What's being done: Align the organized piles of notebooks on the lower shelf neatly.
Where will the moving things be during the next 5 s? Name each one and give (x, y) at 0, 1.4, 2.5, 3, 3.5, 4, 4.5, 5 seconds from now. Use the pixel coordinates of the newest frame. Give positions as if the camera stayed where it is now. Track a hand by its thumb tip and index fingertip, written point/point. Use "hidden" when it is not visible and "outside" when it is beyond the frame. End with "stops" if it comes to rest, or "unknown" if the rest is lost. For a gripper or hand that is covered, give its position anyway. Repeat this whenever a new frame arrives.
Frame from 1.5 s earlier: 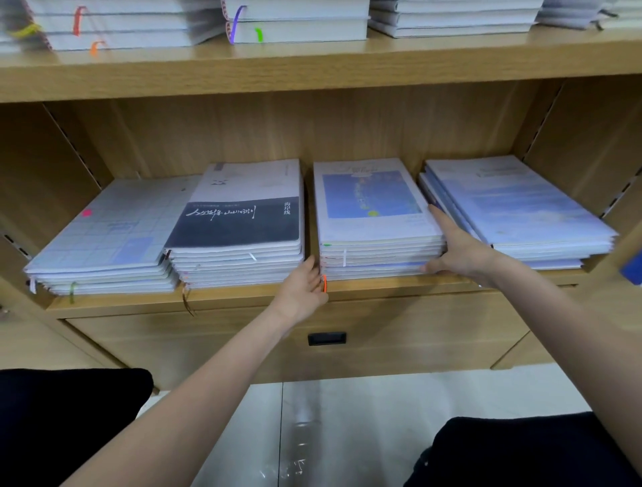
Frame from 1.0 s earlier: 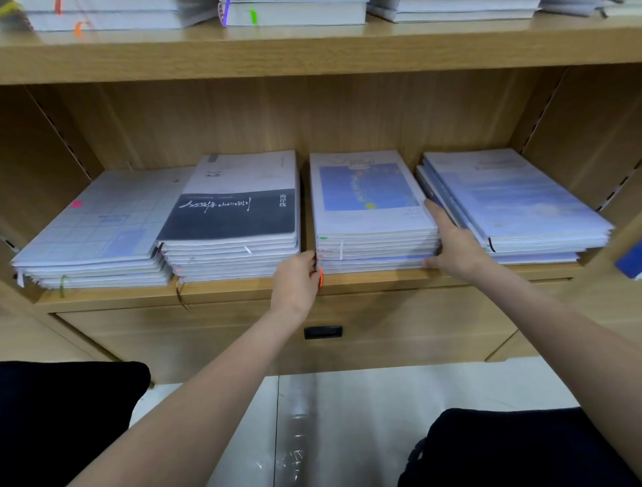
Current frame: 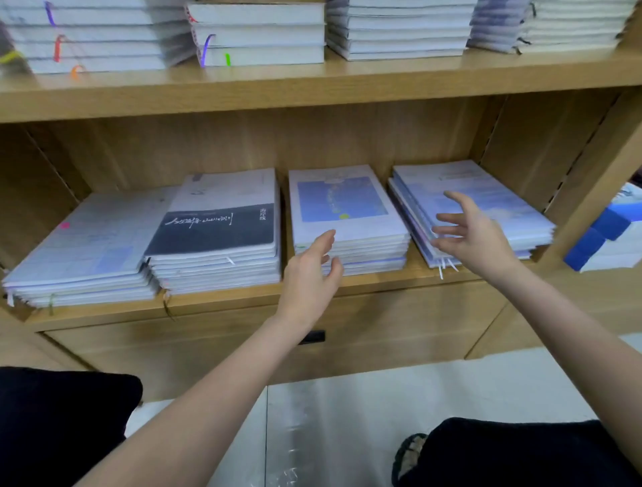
stack of notebooks with pastel sky-and-sea cover: (471, 204) (464, 211) (461, 210) (466, 222) stops
left hand: (335, 255)/(333, 226) (419, 257)/(404, 223) (429, 276)/(411, 235) (422, 297)/(415, 250) (413, 284)/(408, 253) (424, 275)/(422, 258) (423, 265)/(421, 254) (414, 263)/(411, 248)
right hand: (429, 240)/(441, 191) (510, 255)/(540, 228) (496, 257)/(523, 228) (509, 281)/(528, 250) (517, 287)/(530, 257) (517, 282)/(533, 238) (515, 270)/(531, 240) (513, 269)/(531, 239)

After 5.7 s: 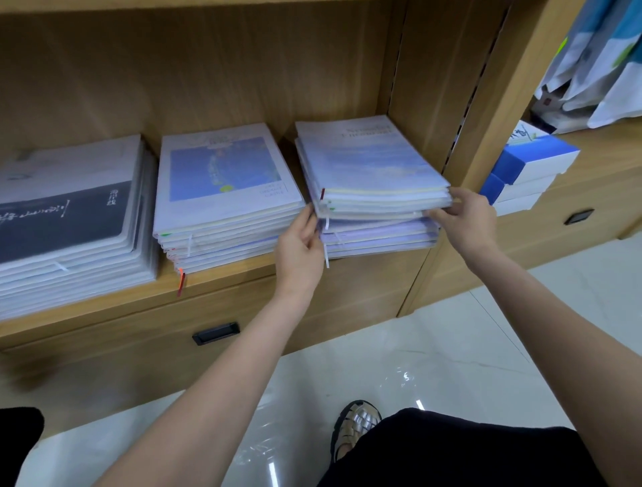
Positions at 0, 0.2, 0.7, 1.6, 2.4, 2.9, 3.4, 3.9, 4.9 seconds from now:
stack of notebooks with pastel sky-and-sea cover: (368, 176) (369, 173) (370, 169) (375, 155) (367, 175) stops
left hand: (316, 240)/(312, 201) (323, 230)/(315, 205) (338, 183)/(325, 203) (334, 188)/(329, 203) (319, 253)/(327, 218) (325, 248)/(323, 222) (328, 231)/(326, 221) (321, 244)/(319, 211) (318, 225)/(315, 207)
right hand: (425, 208)/(438, 192) (429, 207)/(439, 190) (443, 171)/(435, 189) (436, 166)/(446, 154) (425, 182)/(443, 187) (418, 193)/(442, 190) (412, 223)/(436, 177) (412, 225)/(437, 169) (420, 217)/(438, 187)

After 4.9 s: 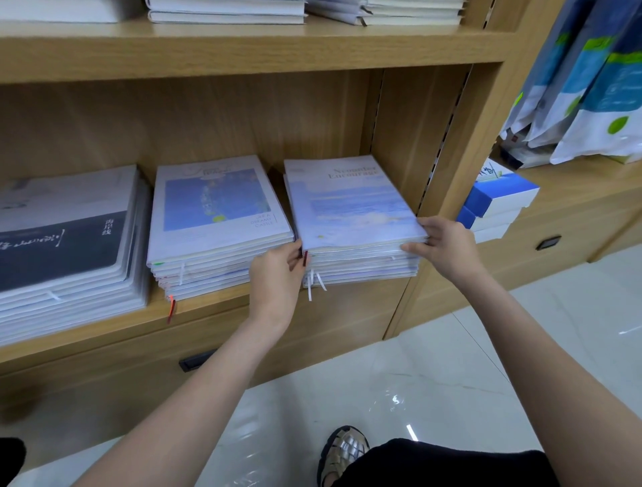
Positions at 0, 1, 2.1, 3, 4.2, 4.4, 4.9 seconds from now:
left hand: (305, 255)/(302, 238) (306, 264)/(306, 260) (303, 268)/(307, 267) (305, 267)/(307, 253) (295, 261)/(305, 257) (300, 278)/(308, 254) (303, 272)/(309, 271)
right hand: (399, 247)/(416, 220) (400, 259)/(412, 238) (394, 271)/(407, 252) (393, 252)/(401, 217) (393, 254)/(409, 208) (394, 267)/(412, 223) (396, 265)/(414, 239)

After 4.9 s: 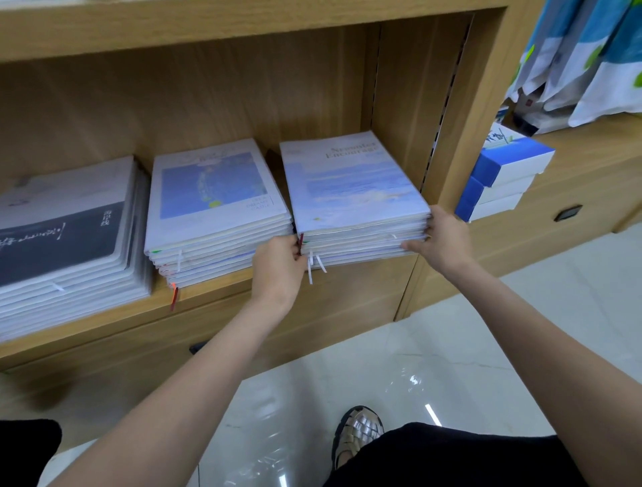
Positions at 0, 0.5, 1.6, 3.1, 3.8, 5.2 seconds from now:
stack of notebooks with pastel sky-and-sea cover: (351, 190) (352, 190) (352, 191) (350, 172) stops
left hand: (303, 253)/(309, 253) (308, 251)/(301, 263) (301, 227)/(297, 207) (330, 234)/(327, 206) (327, 250)/(316, 208) (331, 240)/(320, 191)
right hand: (400, 242)/(419, 214) (403, 244)/(419, 219) (398, 218)/(416, 189) (407, 171)/(407, 182) (400, 191)/(402, 201) (399, 223)/(406, 181)

